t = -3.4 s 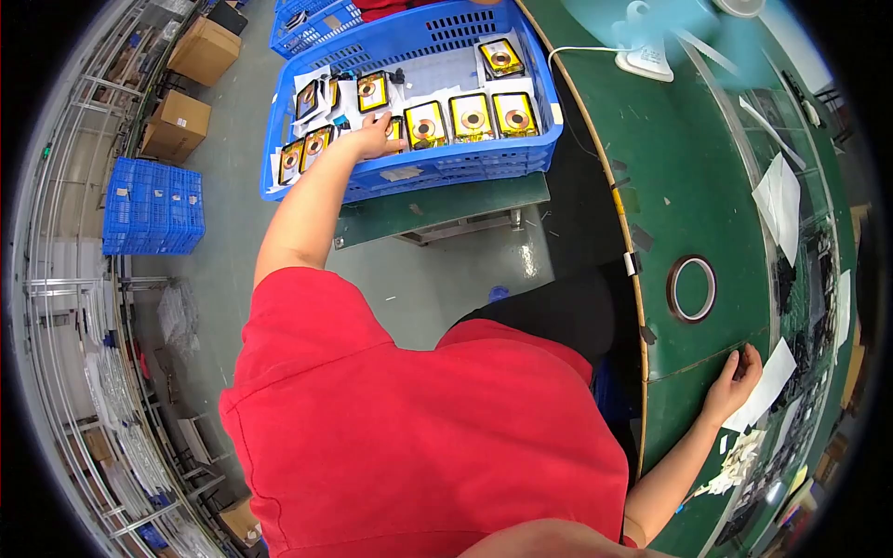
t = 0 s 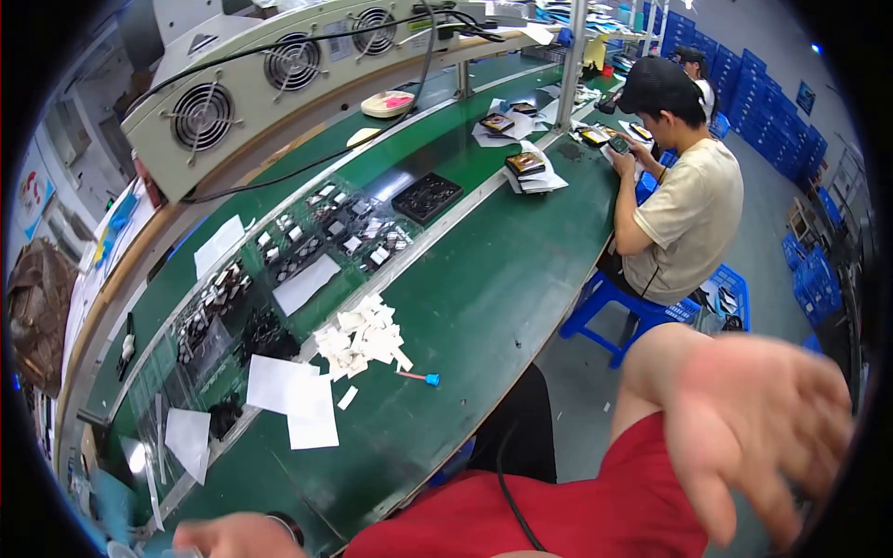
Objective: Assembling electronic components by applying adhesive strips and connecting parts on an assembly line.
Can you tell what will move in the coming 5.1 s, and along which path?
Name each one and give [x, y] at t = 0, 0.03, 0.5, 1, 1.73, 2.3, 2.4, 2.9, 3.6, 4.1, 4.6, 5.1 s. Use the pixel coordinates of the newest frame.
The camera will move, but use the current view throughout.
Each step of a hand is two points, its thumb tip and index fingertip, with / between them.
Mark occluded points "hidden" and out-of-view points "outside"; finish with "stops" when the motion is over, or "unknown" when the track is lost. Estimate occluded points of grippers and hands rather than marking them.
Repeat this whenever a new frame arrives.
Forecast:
left hand: outside outside [323, 475]/[289, 428] [318, 466]/[313, 444] [311, 445]/[327, 471] [313, 446]/[328, 470] stops
right hand: [714, 516]/[802, 498] [714, 516]/[802, 498] [631, 208]/[612, 189] [599, 205]/[583, 206] [561, 176]/[599, 171] [563, 185]/[587, 177] [542, 190]/[546, 180] [490, 233]/[492, 236] [492, 232]/[493, 235] [493, 230]/[498, 225] [558, 162]/[586, 163] [476, 249]/[482, 250]

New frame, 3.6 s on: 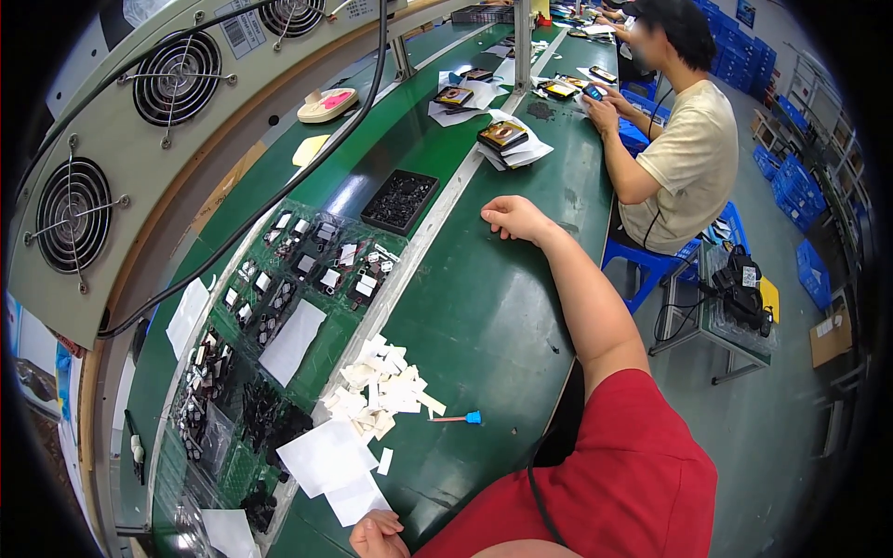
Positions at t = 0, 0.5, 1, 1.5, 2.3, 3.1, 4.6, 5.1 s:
right hand: [481, 215]/[482, 218] [483, 213]/[485, 205] [543, 121]/[570, 115] [469, 239]/[474, 237] [469, 233]/[472, 233] [519, 127]/[534, 140] [525, 124]/[536, 135] [463, 243]/[480, 243]

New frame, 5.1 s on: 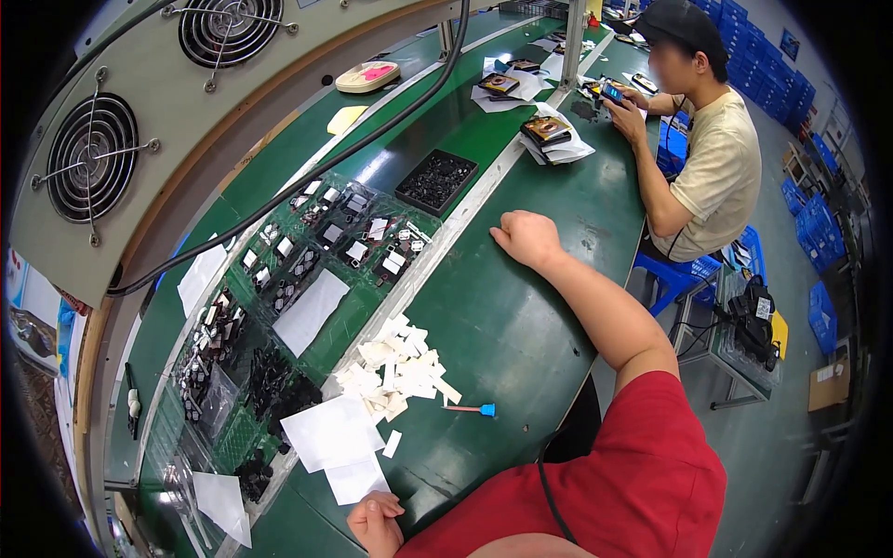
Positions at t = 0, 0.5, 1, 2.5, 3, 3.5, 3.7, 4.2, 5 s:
black device with yellow battery and copper coil: [546, 130] [546, 130] [540, 128] [477, 286] [518, 279] [433, 538] [433, 533] [412, 511] [412, 467]
stack of yellow battery devices and white sheets: [554, 148] [554, 148] [542, 145] [477, 304] [478, 313] stops
white protective sheet: [568, 141] [555, 125] [545, 113] [461, 257] [491, 287] [380, 531] [375, 535] [403, 552] [391, 546]
left hand: [364, 500]/[387, 515] [364, 500]/[385, 515] [369, 499]/[389, 513] [399, 486]/[414, 500] [392, 494]/[413, 503] [379, 510]/[366, 494] [376, 523]/[327, 498] [389, 527]/[374, 509] [399, 541]/[382, 530]
right hand: [493, 232]/[509, 235] [519, 172]/[556, 127] [536, 161]/[567, 129] [497, 305]/[487, 248] [529, 287]/[516, 240] [482, 510]/[425, 518] [483, 507]/[425, 504] [438, 503]/[405, 467] [440, 461]/[409, 420]

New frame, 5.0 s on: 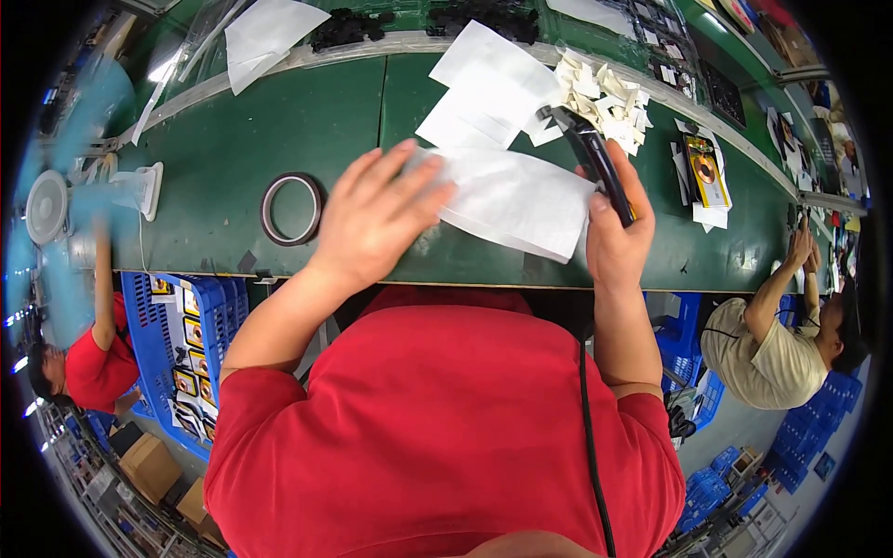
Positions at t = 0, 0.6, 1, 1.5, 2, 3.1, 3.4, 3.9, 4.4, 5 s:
black device with yellow battery and copper coil: [603, 170] [604, 177] [599, 172] [500, 196] [487, 210] [474, 215] [476, 217] [468, 216] [477, 223] [482, 223]
white protective sheet: [505, 201] [487, 231] [472, 228] [487, 242] stops
left hand: [421, 216]/[439, 186] [444, 293]/[467, 223] [458, 287]/[487, 196] [419, 204]/[417, 158] [458, 238]/[459, 173] [444, 218]/[446, 157] [451, 221]/[453, 170] [460, 230]/[459, 173] [461, 192]/[458, 186] [458, 192]/[462, 184]
right hand: [589, 197]/[603, 145] [594, 192]/[613, 145] [584, 191]/[604, 140] [511, 231]/[517, 164] [510, 254]/[519, 182] [505, 274]/[503, 254] [508, 270]/[512, 250] [496, 222]/[482, 200] [501, 218]/[499, 210] [499, 199]/[500, 193]

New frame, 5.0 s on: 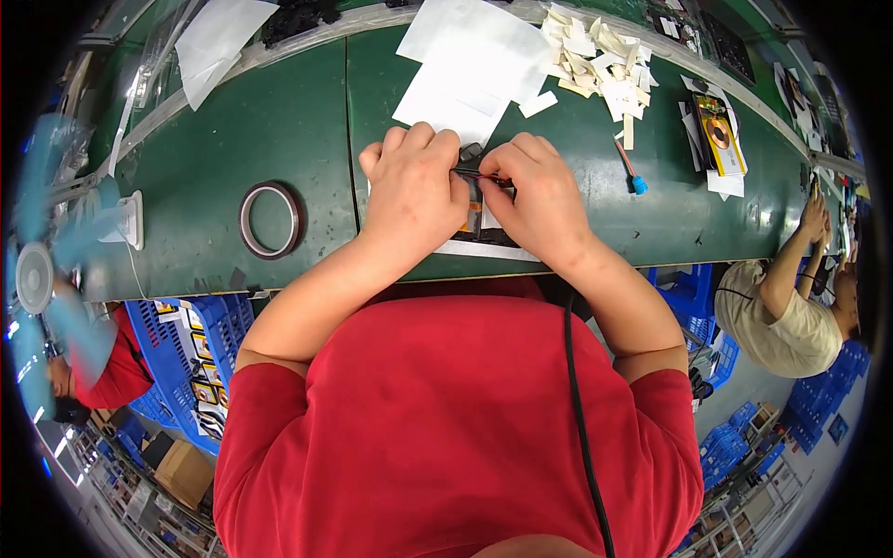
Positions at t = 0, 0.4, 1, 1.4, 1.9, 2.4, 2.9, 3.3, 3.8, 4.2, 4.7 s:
black device with yellow battery and copper coil: [474, 208] [474, 208] [476, 208] [484, 206] [488, 207] [493, 209] [493, 209] [496, 210] [498, 210] [480, 204] [473, 205]
left hand: [444, 177]/[447, 167] [443, 177]/[446, 168] [460, 176]/[467, 169] [465, 173]/[466, 172] [479, 176]/[482, 173] [486, 175]/[482, 173] [486, 176]/[483, 172] [488, 178]/[484, 173] [486, 178]/[480, 174] [452, 177]/[450, 167] [450, 176]/[448, 170]
right hand: [491, 180]/[490, 173] [491, 182]/[494, 180] [495, 210]/[492, 185] [514, 186]/[512, 174] [520, 201]/[508, 183] [527, 191]/[528, 182] [528, 185]/[525, 176] [526, 188]/[525, 181] [522, 180]/[521, 177] [516, 185]/[520, 174] [496, 179]/[498, 174]

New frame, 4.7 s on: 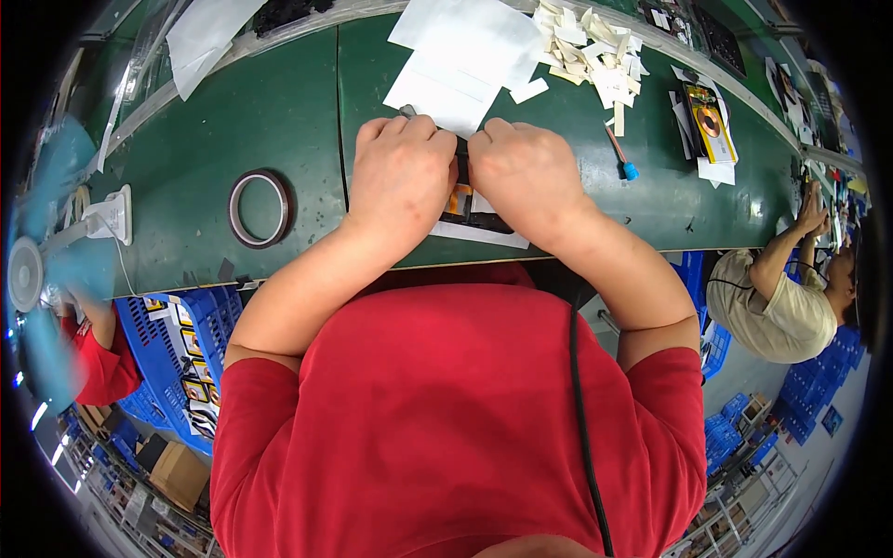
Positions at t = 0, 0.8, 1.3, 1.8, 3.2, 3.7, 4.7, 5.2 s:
black device with yellow battery and copper coil: [465, 191] [469, 162] stops
left hand: [442, 162]/[440, 156] [459, 235]/[473, 217] stops
right hand: [488, 165]/[490, 160] [502, 204]/[504, 197] [505, 213]/[507, 208] [513, 186]/[510, 176] [501, 189]/[499, 185] [508, 185]/[507, 181] [501, 186]/[497, 181] [507, 195]/[504, 192]

